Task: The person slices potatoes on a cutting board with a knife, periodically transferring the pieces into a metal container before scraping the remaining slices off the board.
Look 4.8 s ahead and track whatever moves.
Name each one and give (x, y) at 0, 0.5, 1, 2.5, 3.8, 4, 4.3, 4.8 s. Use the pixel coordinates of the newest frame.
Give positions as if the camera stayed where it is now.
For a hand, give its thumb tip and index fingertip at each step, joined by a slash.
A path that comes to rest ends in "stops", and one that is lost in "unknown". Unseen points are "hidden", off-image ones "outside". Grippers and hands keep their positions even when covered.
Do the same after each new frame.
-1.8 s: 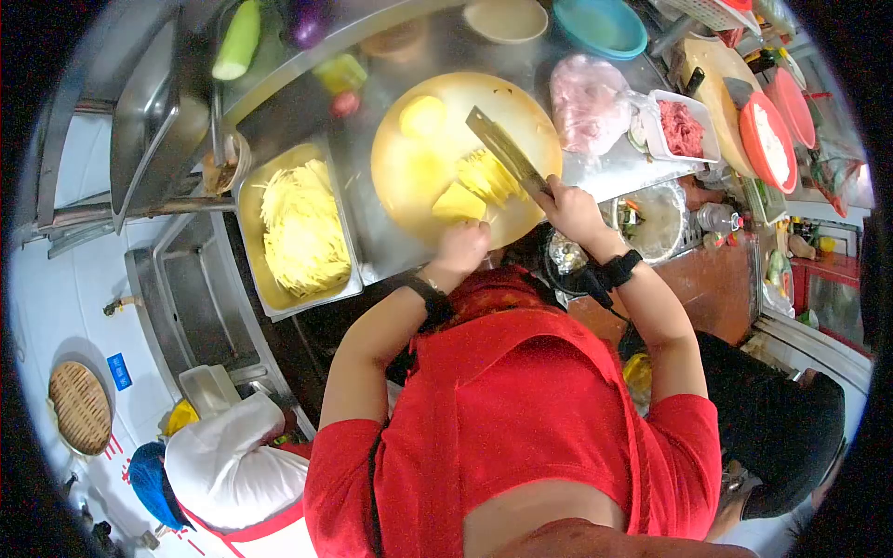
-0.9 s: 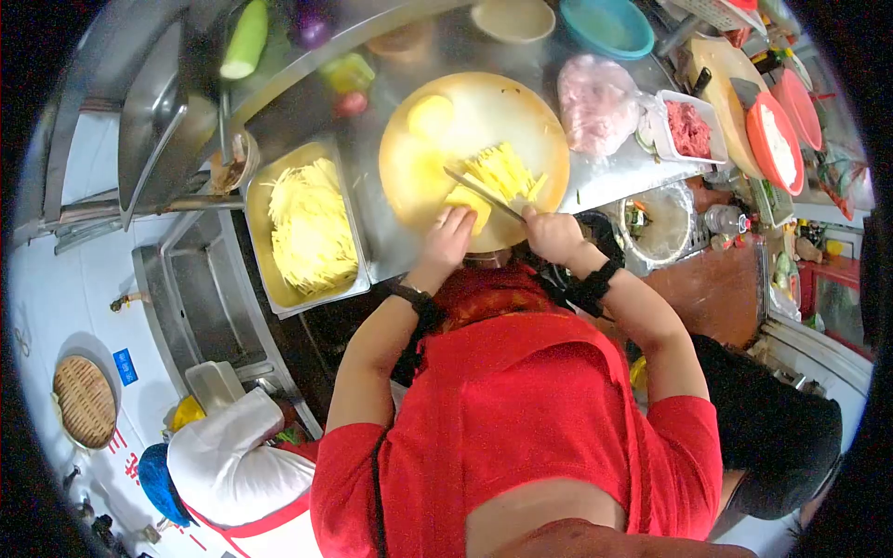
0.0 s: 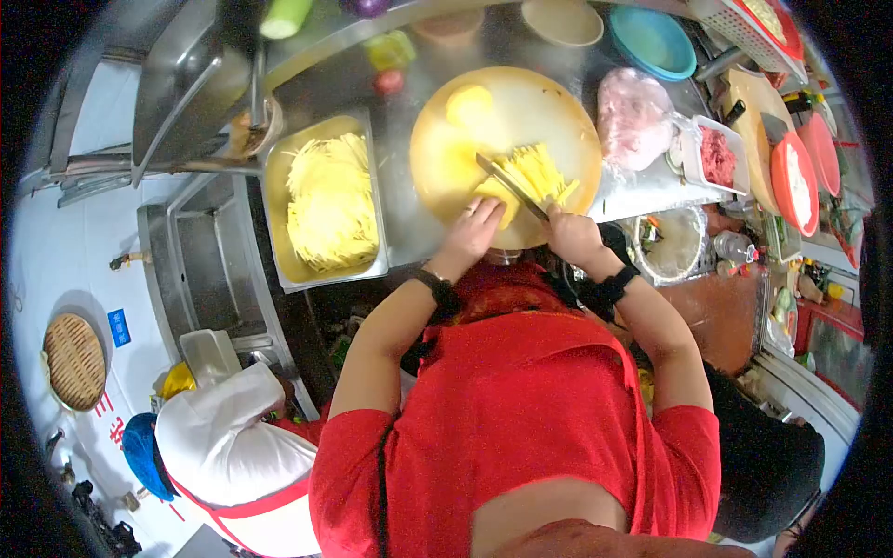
steel cleaver: (512, 187) (515, 183) (512, 184) (510, 186) (520, 176) (556, 149) (576, 165) (553, 156)
bunch of potato strips: (537, 173) (537, 173) (537, 173) (537, 173) (537, 173) (537, 173) (544, 165) (552, 147)
left hand: (493, 225)/(502, 205) (496, 221)/(504, 204) (495, 218)/(505, 202) (497, 219)/(506, 203) (497, 218)/(498, 204) (518, 196)/(507, 174) (549, 169)/(501, 150) (560, 163)/(536, 139)
right hand: (550, 225)/(553, 210) (557, 225)/(557, 206) (554, 223)/(557, 209) (551, 226)/(554, 217) (560, 214)/(565, 206) (587, 194)/(597, 189) (598, 207)/(602, 204) (566, 216)/(563, 210)

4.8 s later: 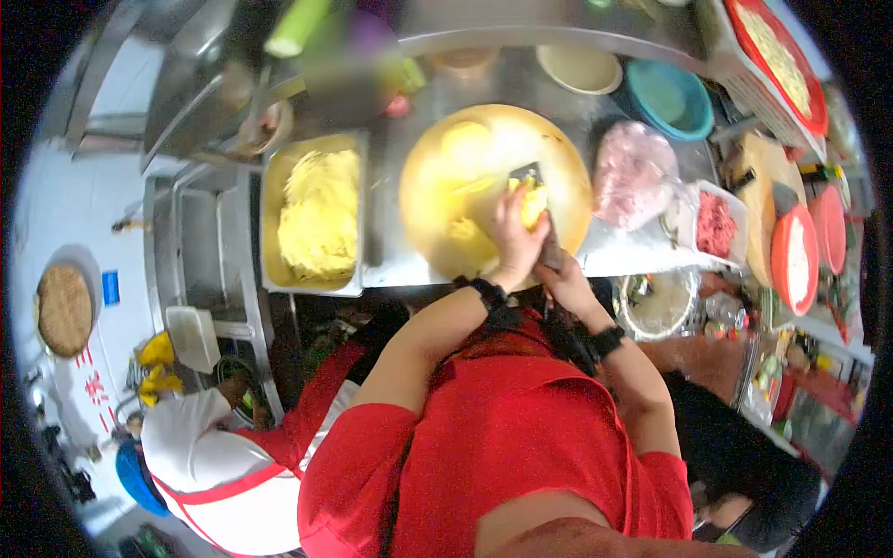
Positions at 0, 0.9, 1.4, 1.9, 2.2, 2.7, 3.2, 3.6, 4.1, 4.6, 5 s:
steel cleaver: (537, 206) (328, 212) (392, 189) (504, 237) (529, 230) (528, 240) (488, 236) (490, 231) (485, 229) stops
bunch of potato strips: (532, 202) (281, 229) hidden hidden hidden hidden hidden hidden hidden hidden hidden
left hand: (543, 215)/(523, 188) (294, 202)/(284, 185) (306, 206)/(286, 190) (403, 241)/(400, 228) (457, 236)/(469, 220) (470, 210)/(474, 198) (468, 260)/(477, 252) stops
right hand: (540, 270)/(539, 262) (373, 229)/(346, 213) (456, 241)/(429, 216) (532, 296)/(536, 272) (551, 299)/(558, 274) (555, 302)/(560, 278) (527, 283)/(530, 275) (528, 278)/(532, 271) (519, 272)/(527, 269) (520, 276)/(525, 272) (512, 269)/(523, 267)

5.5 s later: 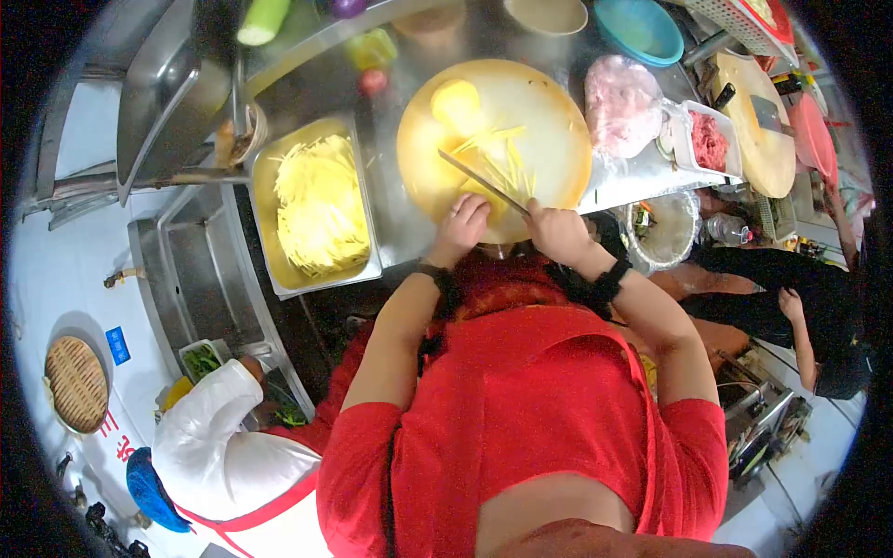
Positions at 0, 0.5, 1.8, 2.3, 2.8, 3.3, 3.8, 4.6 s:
steel cleaver: (484, 183) (488, 182) (482, 188) (478, 189) (481, 188) (472, 191) (479, 186) (553, 191)
left hand: (485, 220)/(489, 207) (481, 220)/(483, 211) (479, 217)/(480, 211) (479, 217)/(479, 214) (469, 208)/(470, 205) (466, 207)/(465, 203) (458, 200)/(455, 195) (484, 156)/(478, 141)
right hand: (536, 223)/(538, 216) (531, 222)/(539, 210) (529, 224)/(532, 213) (518, 223)/(529, 216) (519, 224)/(532, 218) (512, 226)/(524, 219) (522, 217)/(532, 212) (609, 232)/(606, 204)

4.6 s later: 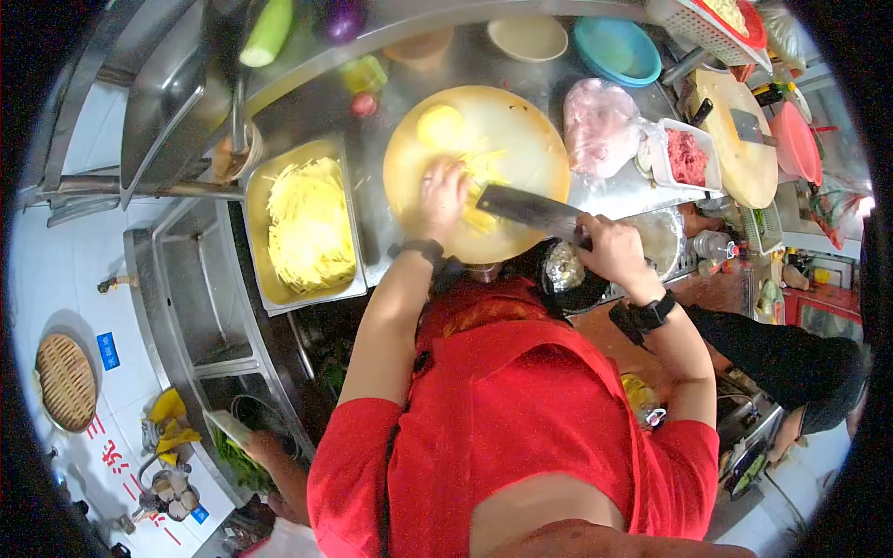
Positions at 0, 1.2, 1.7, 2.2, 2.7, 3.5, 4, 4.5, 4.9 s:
steel cleaver: (530, 211) (510, 212) (404, 206) (327, 222) (467, 216) (513, 192) (495, 201) (496, 198) (489, 208)
peeled potato: (441, 127) (441, 127) (441, 127) (441, 127) (441, 127) (429, 185) (457, 203) (448, 183) (461, 213)
bunch of potato strips: (477, 193) (486, 184) (365, 165) (278, 220) hidden hidden hidden hidden hidden
left hand: (466, 179)/(460, 165) (505, 191)/(482, 169) (366, 172)/(344, 152) (311, 210)/(288, 188) (363, 144)/(365, 133) (427, 206)/(429, 164) (460, 229)/(452, 193) (455, 187)/(434, 171) (455, 213)/(442, 200)
right hand: (585, 248)/(581, 221) (530, 251)/(522, 248) (428, 235)/(420, 227) (346, 237)/(346, 237) (509, 258)/(509, 246) (540, 239)/(544, 227) (534, 240)/(533, 226) (530, 239)/(534, 227) (530, 251)/(531, 237)

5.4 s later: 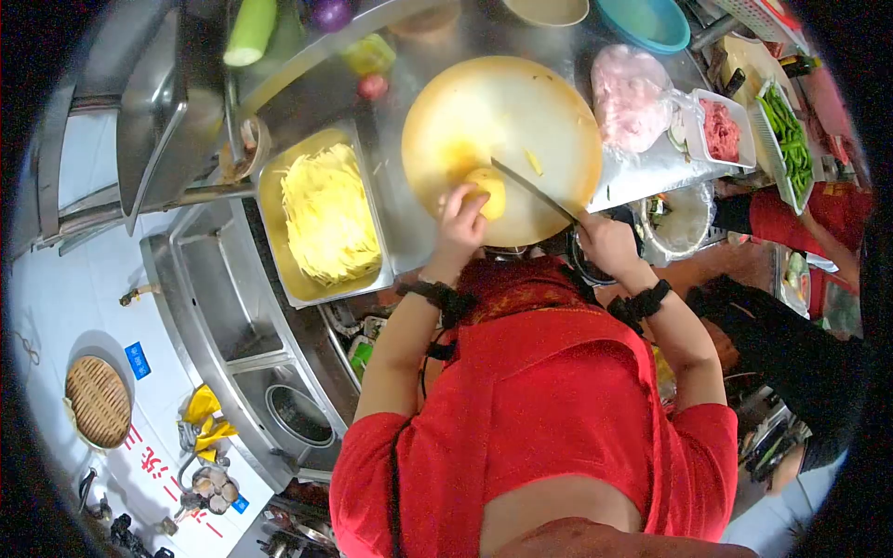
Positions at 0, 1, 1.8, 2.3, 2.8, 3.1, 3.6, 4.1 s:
steel cleaver: (534, 190) (504, 180) (670, 295) (667, 252) (523, 192) (522, 197) (515, 193) (513, 194)
left hand: (478, 212)/(483, 197) (487, 210)/(486, 198) (647, 251)/(646, 251) (489, 195)/(494, 172) (490, 206)/(460, 188) (486, 212)/(479, 195) stops
right hand: (580, 231)/(581, 218) (560, 219)/(554, 204) (697, 345)/(704, 329) (673, 313)/(681, 297) (564, 235)/(570, 227) (565, 243)/(581, 223) (561, 235)/(570, 221) (555, 238)/(566, 223)

